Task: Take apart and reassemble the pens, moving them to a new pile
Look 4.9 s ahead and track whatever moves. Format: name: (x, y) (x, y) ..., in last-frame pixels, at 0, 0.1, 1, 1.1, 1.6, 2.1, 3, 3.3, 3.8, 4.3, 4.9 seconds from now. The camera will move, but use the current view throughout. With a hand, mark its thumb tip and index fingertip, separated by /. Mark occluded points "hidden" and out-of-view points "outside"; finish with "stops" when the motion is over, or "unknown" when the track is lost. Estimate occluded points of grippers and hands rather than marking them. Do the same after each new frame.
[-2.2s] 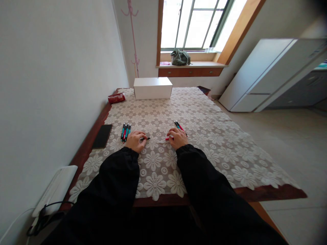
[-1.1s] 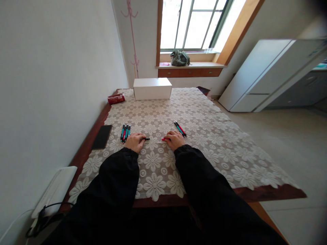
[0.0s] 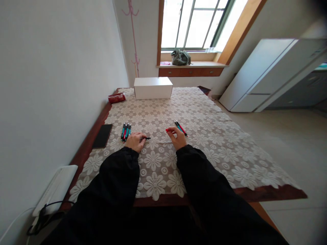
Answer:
red pen barrel: (169, 130) (166, 133) (168, 134) (168, 132) (167, 134) (166, 137) (166, 138) hidden hidden hidden (172, 137)
left hand: (145, 140)/(147, 138) (145, 140)/(147, 138) (145, 140)/(147, 139) (145, 140)/(147, 139) (145, 140)/(147, 139) (145, 140)/(147, 139) (146, 142)/(147, 142) (148, 143)/(148, 143) (151, 142)/(151, 142) stops
right hand: (167, 132)/(166, 132) (166, 134)/(164, 134) (167, 135)/(163, 131) (167, 135)/(164, 129) (165, 135)/(162, 131) (166, 137)/(163, 138) (165, 138)/(163, 137) (162, 142)/(162, 142) (160, 141)/(160, 142) (160, 142)/(159, 143) (159, 143)/(157, 144)

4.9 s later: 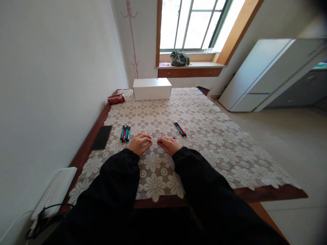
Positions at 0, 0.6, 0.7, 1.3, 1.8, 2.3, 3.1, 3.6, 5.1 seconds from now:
left hand: (151, 144)/(152, 144) (152, 144)/(152, 144) (152, 144)/(152, 144) (154, 145)/(154, 145) (145, 142)/(147, 138) (147, 141)/(149, 140) (150, 143)/(152, 141) stops

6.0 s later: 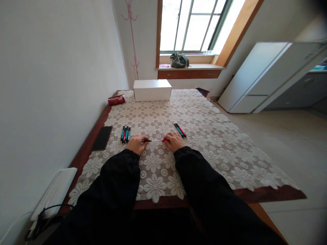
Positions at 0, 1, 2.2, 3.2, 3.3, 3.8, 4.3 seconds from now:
red pen barrel: (166, 140) (162, 143) stops
left hand: (147, 143)/(149, 141) (151, 144)/(152, 143) (152, 146)/(154, 144) stops
right hand: (165, 142)/(164, 141) (160, 144)/(159, 143) stops

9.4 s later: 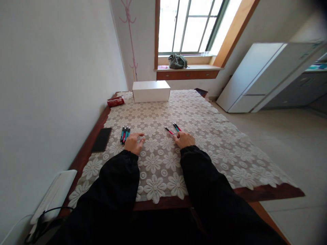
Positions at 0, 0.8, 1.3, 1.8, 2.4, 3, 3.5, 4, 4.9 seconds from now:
red pen barrel: (171, 133) (179, 131) stops
black pen grip section: (167, 129) (176, 126) stops
teal and black pen: (128, 135) (128, 135) (130, 135) (133, 134) (148, 133) (160, 142) (156, 145) stops
left hand: (144, 139)/(144, 136) (131, 138)/(129, 136) (132, 139)/(129, 140) (132, 137)/(130, 139) (147, 139)/(143, 141) (152, 144)/(152, 142) (153, 147)/(152, 145) (153, 148)/(153, 149) (154, 147)/(153, 148)
right hand: (174, 136)/(177, 138) (180, 135)/(182, 137) (179, 135)/(179, 132) (178, 135)/(179, 134) (162, 140)/(163, 142) (158, 141)/(156, 145) (157, 147)/(156, 147) (156, 149)/(158, 150) (157, 149)/(156, 148)

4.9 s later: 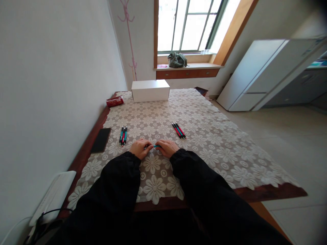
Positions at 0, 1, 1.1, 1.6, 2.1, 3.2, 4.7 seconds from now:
teal and black pen: (155, 146) (155, 146) (155, 146) (155, 146) (159, 143) (163, 142) (172, 138)
left hand: (153, 147)/(152, 148) (154, 149)/(153, 146) (153, 148)/(152, 147) (152, 145)/(150, 152) (149, 145)/(151, 145) (148, 143)/(150, 144) (151, 146)/(153, 145)
right hand: (156, 148)/(156, 147) (156, 148)/(156, 146) (156, 148)/(155, 146) (156, 148)/(155, 147) (159, 146)/(157, 145) (165, 145)/(159, 139) (158, 145)/(158, 146)

